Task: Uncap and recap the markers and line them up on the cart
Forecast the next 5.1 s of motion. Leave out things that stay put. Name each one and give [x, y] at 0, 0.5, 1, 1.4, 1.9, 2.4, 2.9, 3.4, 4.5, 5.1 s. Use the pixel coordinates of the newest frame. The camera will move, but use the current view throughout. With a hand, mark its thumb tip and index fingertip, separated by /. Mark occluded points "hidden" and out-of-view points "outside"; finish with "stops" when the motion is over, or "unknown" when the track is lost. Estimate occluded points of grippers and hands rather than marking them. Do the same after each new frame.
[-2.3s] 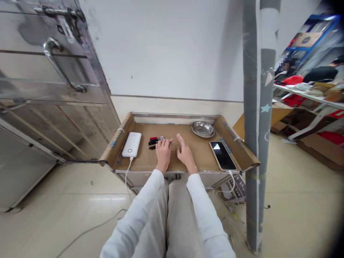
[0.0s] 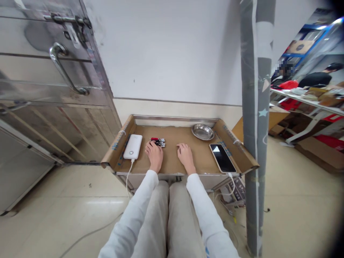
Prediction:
black-capped marker: [165, 146] [173, 144] [175, 141] [170, 136] [174, 140] stops
black-capped marker: [157, 145] [157, 145] [157, 145] [157, 145] [157, 145] [157, 145] [157, 145] [157, 145] [160, 144] [176, 141]
left hand: [158, 146]/[157, 143] [173, 146]/[172, 146] [174, 140]/[173, 136] [169, 137]/[169, 134] [172, 144]/[177, 141] [176, 156]/[183, 156] [174, 147]/[176, 147] [172, 143]/[173, 145] [157, 147]/[157, 144] [177, 141]/[176, 138]
right hand: [180, 149]/[177, 147] [176, 146]/[173, 143] [180, 143]/[176, 140] [180, 143]/[177, 143] [183, 146]/[179, 145] [184, 144]/[181, 144] [181, 144]/[179, 143] [182, 144]/[179, 142] [182, 146]/[177, 142] [178, 146]/[175, 143]

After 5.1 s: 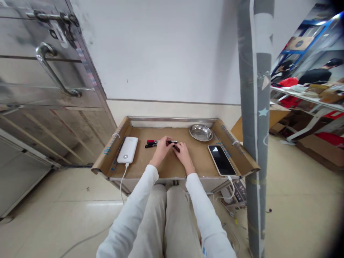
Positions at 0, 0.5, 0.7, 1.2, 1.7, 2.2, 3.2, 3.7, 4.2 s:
black-capped marker: [172, 144] [163, 142] [164, 143] [170, 146] [170, 145] stops
black-capped marker: [151, 146] [151, 146] [151, 146] [151, 146] [151, 146] [150, 145] [166, 146] [170, 146] [165, 144]
left hand: [173, 143]/[172, 140] [161, 140]/[161, 138] [164, 143]/[163, 141] [168, 150]/[171, 146] [168, 147]/[168, 147] [155, 150]/[153, 146] [165, 149]/[164, 148] [171, 148]/[170, 142] [165, 144]/[165, 139]

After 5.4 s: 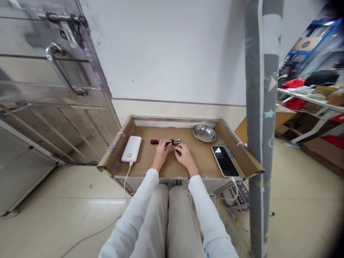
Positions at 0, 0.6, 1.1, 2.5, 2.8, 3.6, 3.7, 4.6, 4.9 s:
black-capped marker: [155, 143] [155, 143] [155, 143] [155, 143] [159, 143] [174, 147] [174, 147] stops
left hand: [170, 144]/[171, 143] [170, 146]/[173, 146] [172, 148]/[173, 148] [159, 145]/[160, 142] [159, 146]/[160, 143] [174, 149]/[173, 142] [173, 148]/[172, 141] [168, 149]/[171, 146] [159, 155]/[164, 149]
right hand: [176, 151]/[172, 149] [178, 151]/[176, 148] [179, 149]/[177, 148] [182, 149]/[177, 148] [180, 150]/[176, 148] [177, 151]/[174, 148] [177, 150]/[174, 148] [182, 146]/[180, 146] [185, 145]/[182, 145]

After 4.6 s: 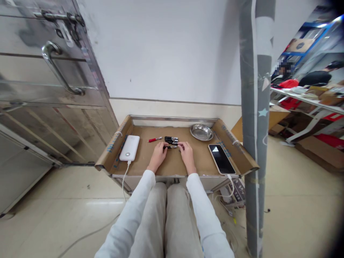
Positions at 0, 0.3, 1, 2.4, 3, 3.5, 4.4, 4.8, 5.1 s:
red-capped marker: [155, 139] [155, 139] [155, 139] [155, 139] [155, 139] [155, 139] [155, 139] [172, 144] [173, 146]
left hand: [166, 148]/[169, 145] [157, 154]/[162, 148] [166, 146]/[167, 144] [173, 150]/[174, 150] [170, 149]/[172, 148] [168, 148]/[168, 146] [158, 144]/[158, 139] [170, 148]/[173, 143] [173, 149]/[172, 143]
right hand: [180, 145]/[177, 145] [182, 144]/[180, 144] [182, 145]/[178, 143] [181, 152]/[177, 148] [175, 149]/[173, 148] [178, 149]/[174, 149] [177, 151]/[170, 148] [178, 149]/[176, 140] [176, 150]/[173, 146]

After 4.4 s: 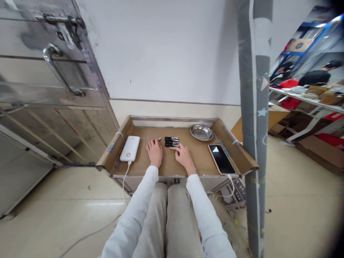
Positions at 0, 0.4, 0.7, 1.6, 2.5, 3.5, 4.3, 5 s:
red-capped marker: [156, 140] [172, 144] [173, 146] [170, 146] [169, 146] [173, 150] stops
left hand: [159, 144]/[159, 140] [171, 148]/[174, 144] [173, 149]/[172, 143] [167, 144]/[166, 141] [166, 144]/[165, 142] [170, 151]/[170, 150] [160, 148]/[160, 143] [160, 147]/[161, 145]
right hand: [177, 151]/[171, 148] [178, 149]/[177, 140] [177, 150]/[173, 146] [176, 151]/[173, 150] [179, 147]/[177, 147] [176, 151]/[173, 150] [185, 149]/[184, 147] [183, 149]/[181, 146]

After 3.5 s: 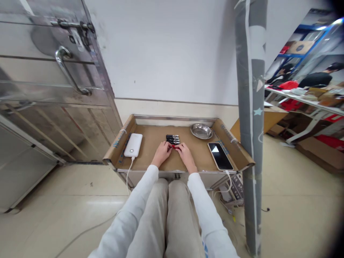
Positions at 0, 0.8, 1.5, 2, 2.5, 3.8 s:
left hand: [171, 148]/[172, 148] [162, 145]/[162, 141] [162, 145]/[162, 142] [171, 150]/[172, 149] [172, 145]/[173, 144] [173, 144]/[172, 143]
right hand: [177, 148]/[174, 147] [185, 147]/[184, 144] [183, 146]/[181, 144] [179, 149]/[176, 148] [178, 144]/[175, 143] [180, 143]/[179, 141]

